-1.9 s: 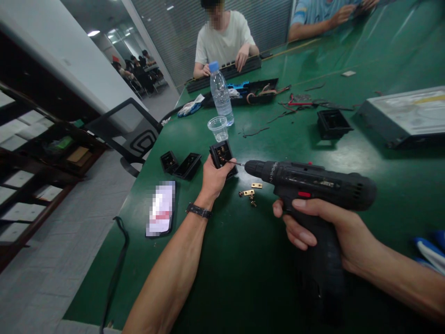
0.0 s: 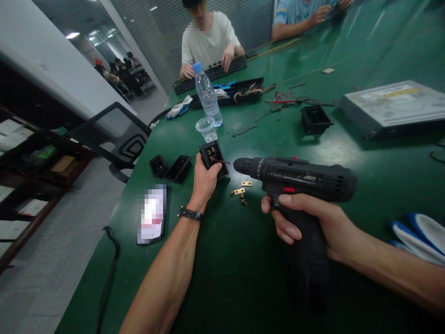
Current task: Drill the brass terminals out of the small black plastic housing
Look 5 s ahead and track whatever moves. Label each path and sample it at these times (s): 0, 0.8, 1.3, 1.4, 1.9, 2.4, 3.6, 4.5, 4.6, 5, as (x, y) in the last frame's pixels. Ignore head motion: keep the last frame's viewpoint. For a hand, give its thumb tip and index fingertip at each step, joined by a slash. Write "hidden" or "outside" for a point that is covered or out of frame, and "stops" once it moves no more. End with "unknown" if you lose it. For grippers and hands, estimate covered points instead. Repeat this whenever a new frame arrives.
black cordless drill: (300, 194) (298, 196) (298, 197) (298, 197) (297, 197) (298, 197) (295, 198) (297, 203) (297, 202) (301, 192)
right hand: (283, 199)/(268, 209) (280, 203)/(266, 212) (280, 202)/(266, 211) (280, 203)/(266, 211) (279, 203)/(266, 211) (279, 203)/(266, 212) (276, 206)/(264, 214) (277, 209)/(261, 214) (279, 209)/(264, 216) (285, 199)/(270, 209)

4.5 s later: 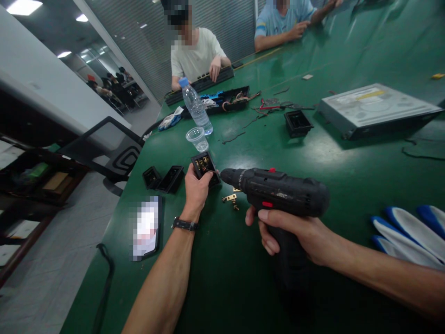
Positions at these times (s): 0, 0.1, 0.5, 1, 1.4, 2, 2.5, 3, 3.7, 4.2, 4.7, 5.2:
black cordless drill: (279, 206) (279, 205) (280, 195) (281, 180) (279, 180) (289, 174) (295, 173) (297, 174) (296, 174) (292, 178) (283, 192) (285, 193)
small black plastic housing: (204, 168) (204, 167) (195, 166) (191, 169) (190, 169) (210, 180) (211, 185) (221, 185) (202, 177) (203, 170) stops
left hand: (211, 172)/(206, 164) (211, 172)/(205, 164) (204, 172)/(197, 163) (197, 169)/(201, 161) (194, 169)/(198, 163) (215, 178)/(216, 171) (217, 188)/(217, 182) (214, 196)/(217, 191) (210, 176)/(206, 173) (209, 167)/(204, 164) (208, 167)/(200, 161) (213, 167)/(205, 163)
right hand: (261, 213)/(247, 219) (262, 213)/(250, 221) (267, 203)/(254, 214) (274, 182)/(263, 189) (274, 183)/(265, 185) (282, 170)/(274, 168) (286, 169)/(274, 174) (285, 168)/(274, 174) (283, 169)/(271, 175) (281, 174)/(269, 183) (272, 198)/(259, 212) (271, 201)/(258, 211)

